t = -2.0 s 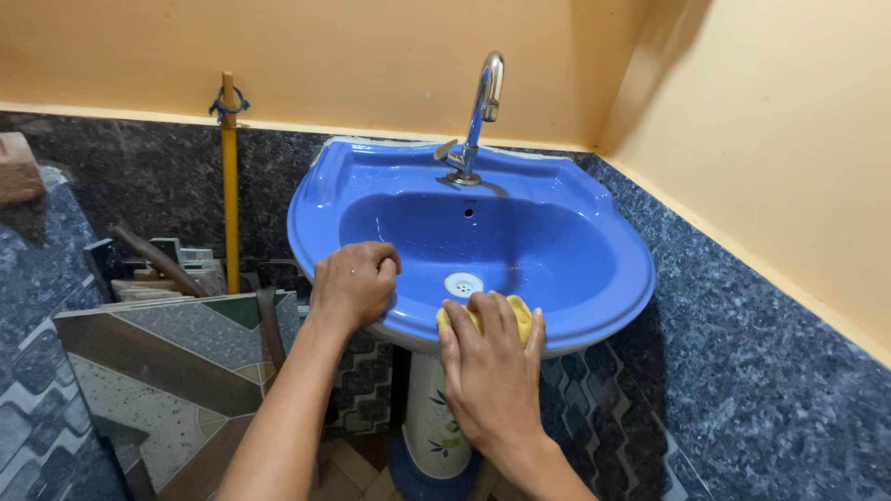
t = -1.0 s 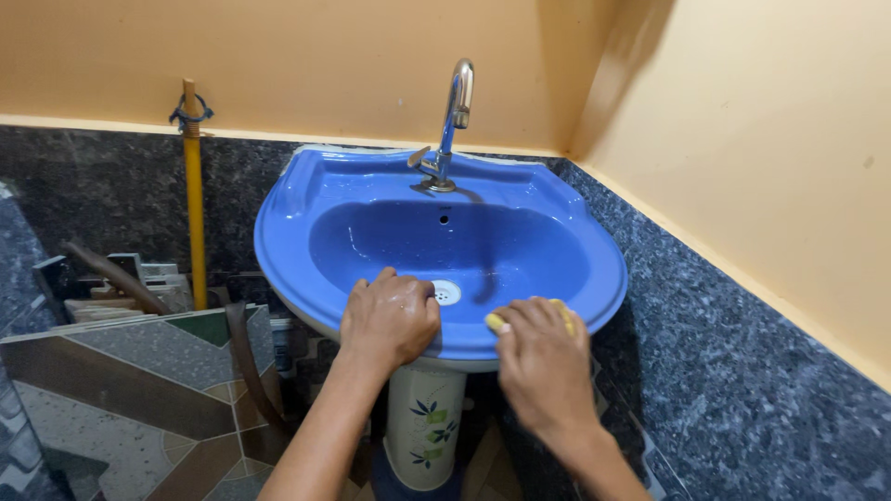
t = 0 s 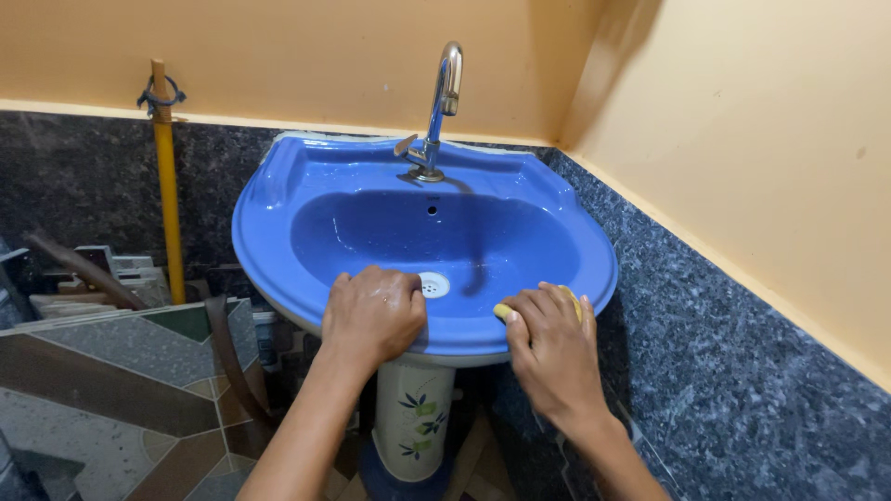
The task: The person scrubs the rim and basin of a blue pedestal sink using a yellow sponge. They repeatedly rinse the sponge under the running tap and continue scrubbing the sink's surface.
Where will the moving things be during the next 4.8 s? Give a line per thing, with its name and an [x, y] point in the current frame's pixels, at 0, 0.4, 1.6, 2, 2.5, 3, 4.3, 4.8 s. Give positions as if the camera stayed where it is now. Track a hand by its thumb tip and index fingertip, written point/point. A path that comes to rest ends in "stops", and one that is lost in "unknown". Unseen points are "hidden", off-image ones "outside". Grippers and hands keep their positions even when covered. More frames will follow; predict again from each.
yellow sponge: [537, 305] [478, 313] [502, 314] [537, 295] [531, 312] [535, 313] [551, 306] [525, 314]
right hand: [513, 314]/[506, 308] [446, 327]/[444, 305] [474, 323]/[467, 310] [537, 294]/[527, 296] [498, 317]/[498, 305] [519, 331]/[510, 306] [552, 314]/[542, 292] [499, 334]/[492, 313]

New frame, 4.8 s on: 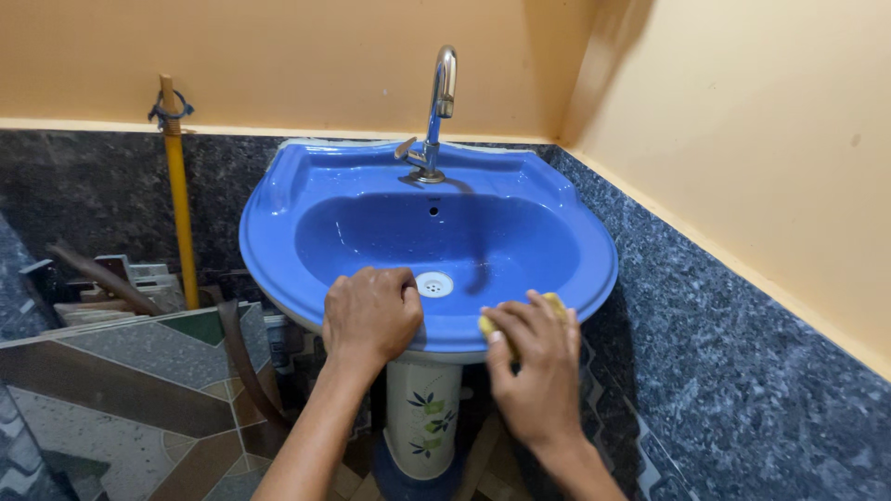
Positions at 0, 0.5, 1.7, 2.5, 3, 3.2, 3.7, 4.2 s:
yellow sponge: [521, 315] [514, 316] [529, 318] [530, 315] [502, 322] [471, 326] [540, 311] [511, 318]
right hand: [495, 334]/[489, 314] [499, 316]/[492, 307] [505, 333]/[499, 313] [510, 330]/[500, 312] [475, 334]/[473, 313] [437, 350]/[434, 319] [540, 314]/[529, 303] [488, 325]/[488, 309]

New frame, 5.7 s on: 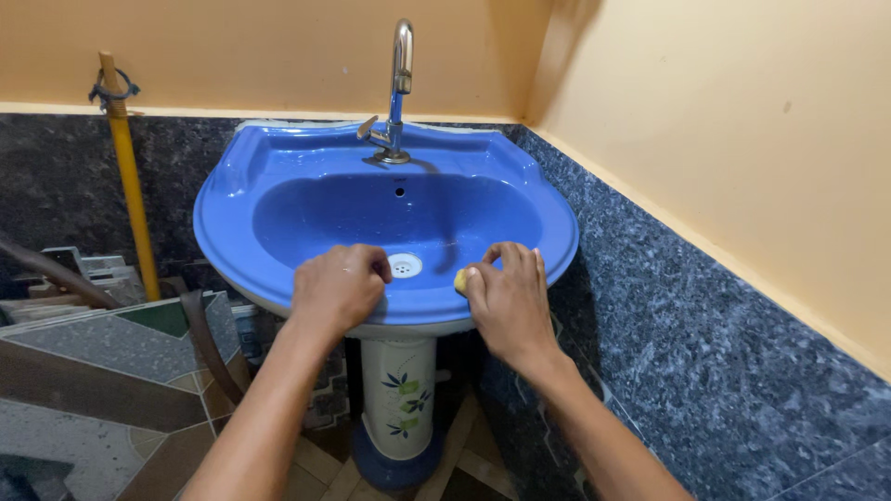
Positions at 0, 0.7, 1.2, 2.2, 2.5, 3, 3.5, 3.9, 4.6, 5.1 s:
yellow sponge: [465, 281] [516, 263] [467, 284] [522, 263] [473, 288] [535, 256] [532, 253] [529, 267] [548, 236] [541, 255]
left hand: [374, 273]/[388, 276] [447, 277]/[445, 287] [446, 275]/[448, 276] [448, 277]/[447, 280] [450, 275]/[446, 280] [449, 278]/[440, 288] [444, 282]/[438, 288] [484, 277]/[482, 275] [504, 275]/[499, 271] [507, 278]/[500, 272]
right hand: [473, 270]/[471, 271] [525, 249]/[509, 254] [475, 276]/[464, 276] [527, 252]/[526, 244] [480, 284]/[478, 269] [539, 255]/[535, 244] [543, 264]/[527, 251] [548, 278]/[526, 260] [561, 240]/[547, 229] [561, 266]/[538, 249]

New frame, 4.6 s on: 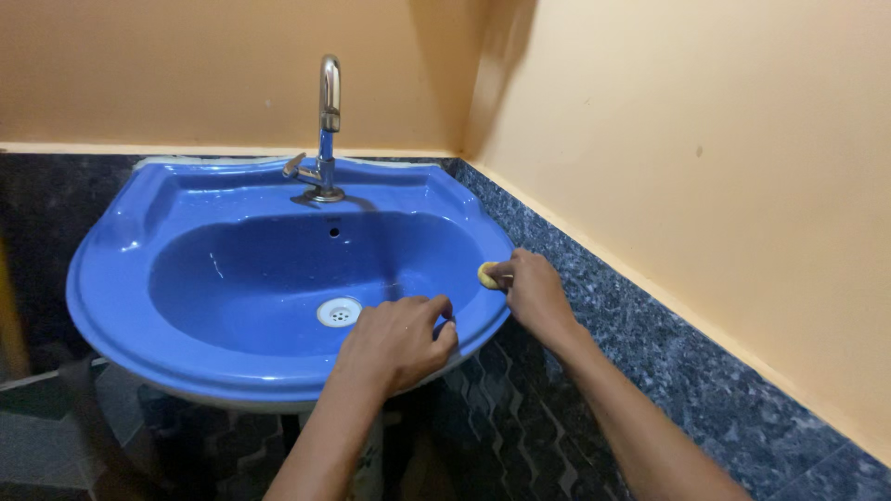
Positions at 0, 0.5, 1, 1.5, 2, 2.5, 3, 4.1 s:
yellow sponge: [490, 274] [485, 297] [492, 263] [493, 275] [493, 275] [495, 261] [491, 283] [493, 267]
right hand: [503, 278]/[489, 267] [505, 308]/[481, 291] [506, 269]/[492, 259] [516, 287]/[491, 271] [517, 290]/[493, 270] [507, 271]/[493, 258] [517, 302]/[486, 281] [500, 277]/[489, 269]

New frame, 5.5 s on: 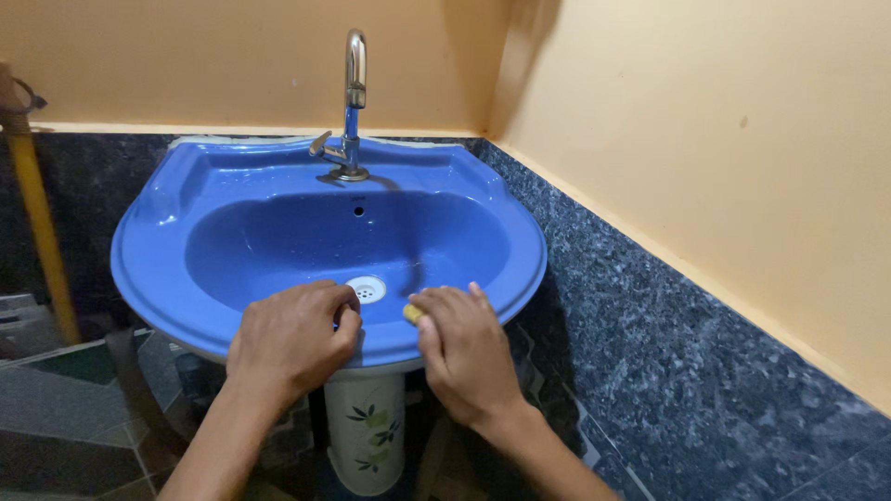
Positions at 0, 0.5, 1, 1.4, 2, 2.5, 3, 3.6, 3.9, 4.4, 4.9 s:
yellow sponge: [416, 313] [427, 309] [467, 297] [465, 299] [461, 302] [421, 311] [422, 313] [449, 300] [379, 318] [471, 293] [394, 320]
right hand: [430, 317]/[421, 302] [437, 315]/[426, 310] [477, 290]/[467, 293] [371, 319]/[366, 318] [475, 299]/[460, 299] [432, 306]/[421, 310] [432, 312]/[420, 308] [460, 295]/[450, 298] [385, 321]/[381, 312] [482, 301]/[469, 280] [401, 334]/[398, 300]

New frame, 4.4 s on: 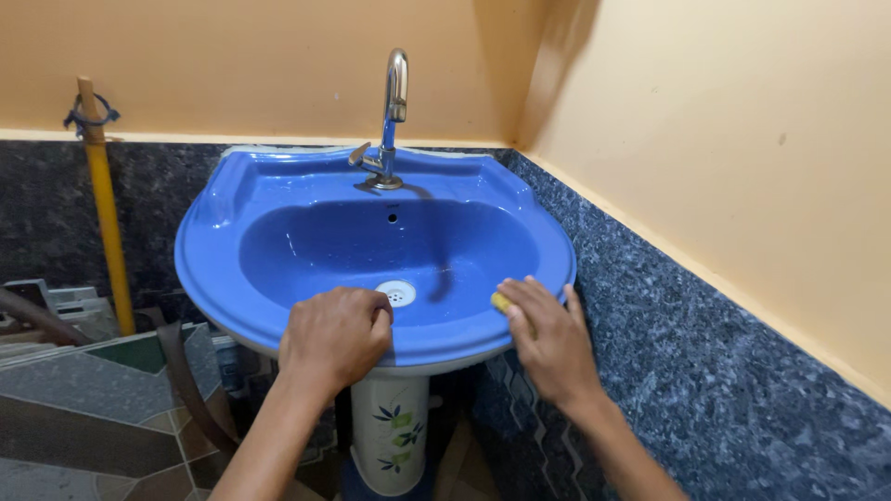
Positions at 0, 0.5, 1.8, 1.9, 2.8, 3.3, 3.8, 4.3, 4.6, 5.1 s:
yellow sponge: [501, 301] [430, 324] [509, 303] [509, 306] [548, 263] [540, 287] [549, 262] [552, 262] [541, 290] [543, 271]
left hand: [381, 313]/[383, 320] [381, 316]/[385, 318] [384, 316]/[386, 320] [385, 315]/[386, 317] [507, 305]/[497, 288] [509, 309]/[499, 291] [509, 309]/[501, 293] [510, 311]/[500, 295] [510, 310]/[499, 296] [508, 310]/[493, 312]
right hand: [511, 308]/[499, 289] [437, 337]/[433, 305] [518, 320]/[505, 302] [521, 330]/[505, 307] [562, 276]/[548, 263] [557, 307]/[538, 292] [563, 276]/[548, 263] [568, 276]/[549, 263] [564, 305]/[543, 294] [563, 282]/[544, 270]

